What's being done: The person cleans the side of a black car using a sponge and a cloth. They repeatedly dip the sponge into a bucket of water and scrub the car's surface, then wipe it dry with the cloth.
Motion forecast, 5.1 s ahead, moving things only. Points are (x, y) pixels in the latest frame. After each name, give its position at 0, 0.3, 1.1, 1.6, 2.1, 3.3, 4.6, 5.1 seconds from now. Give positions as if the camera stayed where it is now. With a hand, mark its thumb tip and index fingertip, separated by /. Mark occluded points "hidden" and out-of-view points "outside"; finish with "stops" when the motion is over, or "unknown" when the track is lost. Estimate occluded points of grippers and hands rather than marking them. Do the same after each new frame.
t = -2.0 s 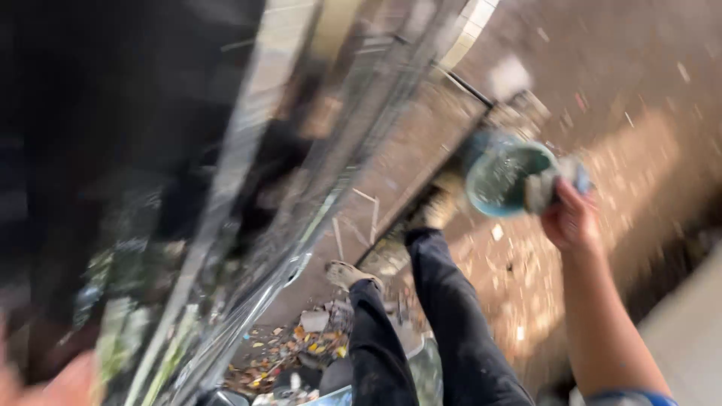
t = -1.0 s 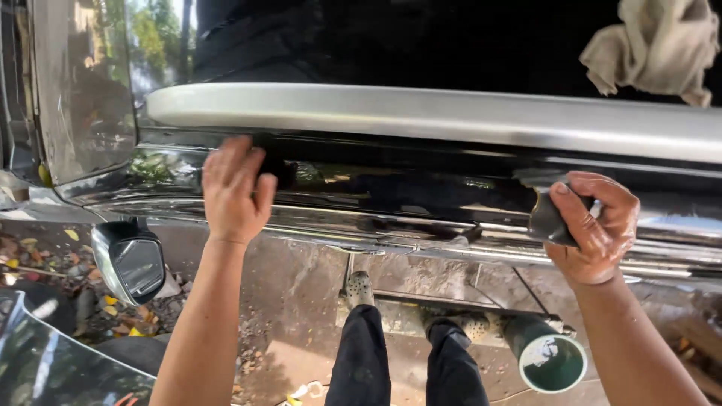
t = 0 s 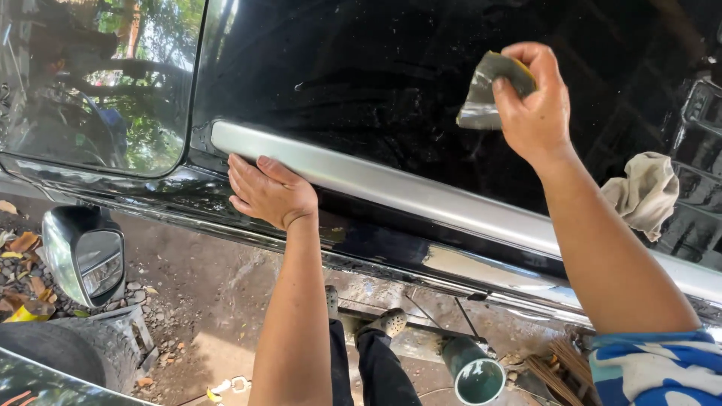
gray sandpaper sheet: (492, 92) (493, 106) (463, 132) (511, 63) (487, 260) (493, 244) (362, 139) (301, 120)
left hand: (263, 158)/(233, 156) (262, 157)/(234, 157) (263, 151)/(234, 149) (265, 157)/(234, 153) (253, 164)/(228, 156) (243, 156)/(219, 152) (235, 165)/(208, 165) (231, 167)/(206, 167)
right hand: (500, 83)/(509, 56) (485, 96)/(497, 75) (434, 123)/(435, 63) (514, 64)/(522, 44) (504, 253)/(483, 230) (490, 239)/(498, 223) (373, 170)/(338, 157) (325, 154)/(297, 144)

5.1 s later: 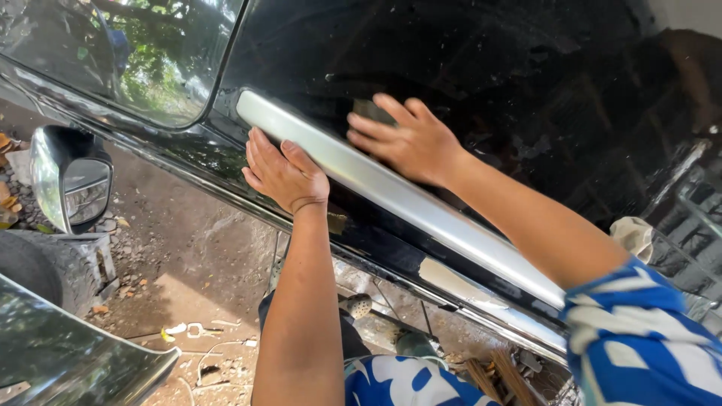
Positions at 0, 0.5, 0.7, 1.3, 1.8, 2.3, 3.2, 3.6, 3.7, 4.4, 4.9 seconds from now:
gray sandpaper sheet: (370, 116) (332, 91) (420, 146) (374, 117) (318, 78) (346, 73) (439, 164) (307, 57) (340, 89) (302, 79) (250, 43)
right hand: (382, 154)/(359, 137) (352, 132)/(321, 118) (422, 172)/(391, 159) (387, 143)/(351, 132) (340, 120)/(308, 103) (359, 125)/(334, 102) (430, 195)/(409, 174) (321, 112)/(296, 84) (349, 134)/(324, 106) (315, 110)/(287, 96) (260, 81)/(236, 67)

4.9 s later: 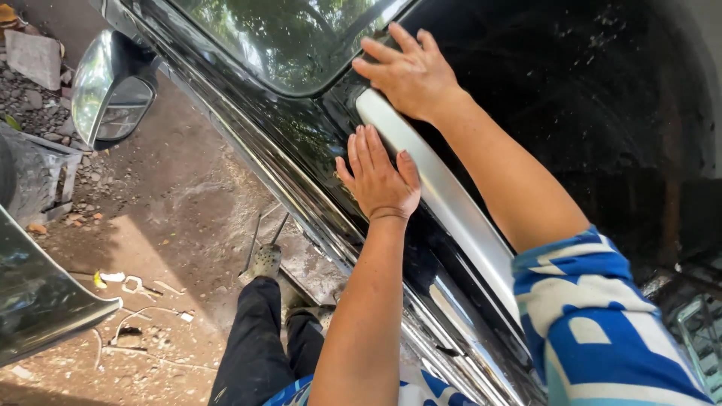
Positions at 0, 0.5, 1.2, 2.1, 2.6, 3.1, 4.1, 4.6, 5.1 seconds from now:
gray sandpaper sheet: (386, 47) (445, 13) (472, 87) (417, 96) (342, 44) (317, 28) (340, 76) (327, 60) outside
left hand: (403, 152)/(367, 127) (405, 153)/(369, 126) (411, 140)/(370, 115) (400, 112)/(387, 105) (321, 47)/(357, 7) (321, 56)/(355, 23) (341, 80)/(349, 37) (330, 65)/(347, 24) (353, 9)/outside
right hand: (377, 84)/(361, 63) (411, 51)/(405, 23) (485, 62)/(465, 57) (433, 94)/(431, 68) (437, 58)/(442, 24) (435, 60)/(439, 26) (432, 68)/(436, 37) stops

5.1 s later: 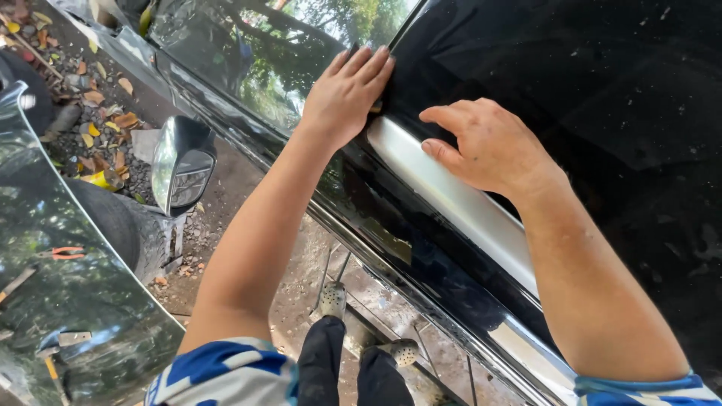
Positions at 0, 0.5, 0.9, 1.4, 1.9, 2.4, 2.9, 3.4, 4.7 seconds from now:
gray sandpaper sheet: (365, 86) (370, 91) (394, 59) (410, 87) (430, 49) (449, 13) outside outside outside
left hand: (362, 100)/(384, 61) (357, 108)/(399, 85) (385, 73)/(422, 39) (411, 114)/(410, 67) (439, 82)/(428, 26) (459, 50)/outside (473, 17)/outside (462, 23)/outside (488, 22)/outside
right hand: (427, 143)/(428, 113) (428, 138)/(431, 108) (428, 142)/(430, 111) (428, 139)/(433, 109) (427, 134)/(435, 104) (428, 131)/(437, 101) (436, 119)/(438, 95) (441, 111)/(446, 88) (449, 111)/(459, 88)

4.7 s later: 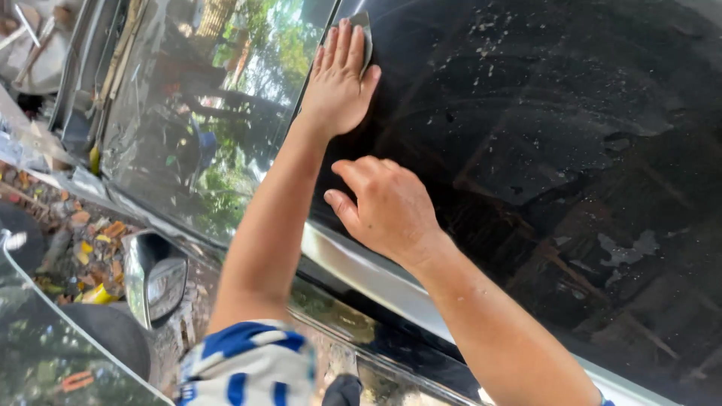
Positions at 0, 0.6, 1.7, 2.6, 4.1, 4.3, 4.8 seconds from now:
gray sandpaper sheet: (357, 41) (348, 149) (355, 189) (347, 219) (369, 198) (369, 203) (370, 233)
left hand: (377, 78)/(357, 35) (378, 176)/(351, 131) (276, 238)/(243, 257) (282, 244)/(249, 265) (287, 248)/(254, 268) (289, 248)/(257, 269) (292, 254)/(257, 274)
right hand: (330, 195)/(337, 169) (381, 139)/(385, 125) (361, 188)/(361, 169) (340, 242)/(355, 202) (404, 221)/(369, 209) (387, 233)/(361, 209) (385, 281)/(357, 248)

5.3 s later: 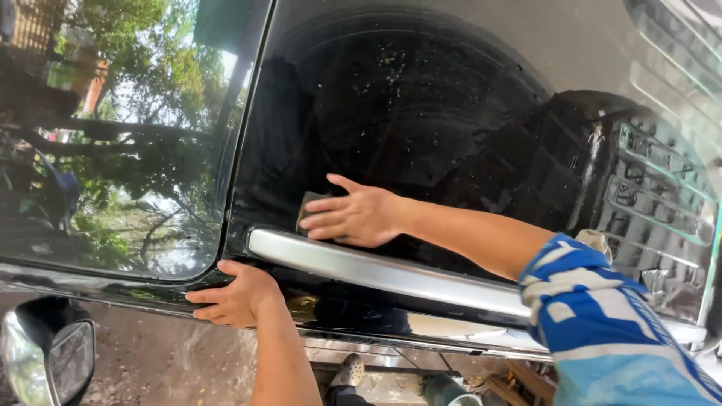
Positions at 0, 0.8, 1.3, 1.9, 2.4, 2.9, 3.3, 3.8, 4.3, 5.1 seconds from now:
gray sandpaper sheet: (316, 214) (300, 201) (271, 189) (272, 92) (243, 146) (265, 164) (282, 186) (335, 212) (321, 208) (316, 83)
right hand: (341, 241)/(312, 234) (328, 240)/(295, 223) (294, 214)/(269, 195) (271, 157)/(251, 131) (256, 177)/(237, 151) (278, 200)/(257, 161) (299, 213)/(277, 179) (349, 236)/(322, 216) (338, 238)/(311, 218) (310, 132)/(302, 95)

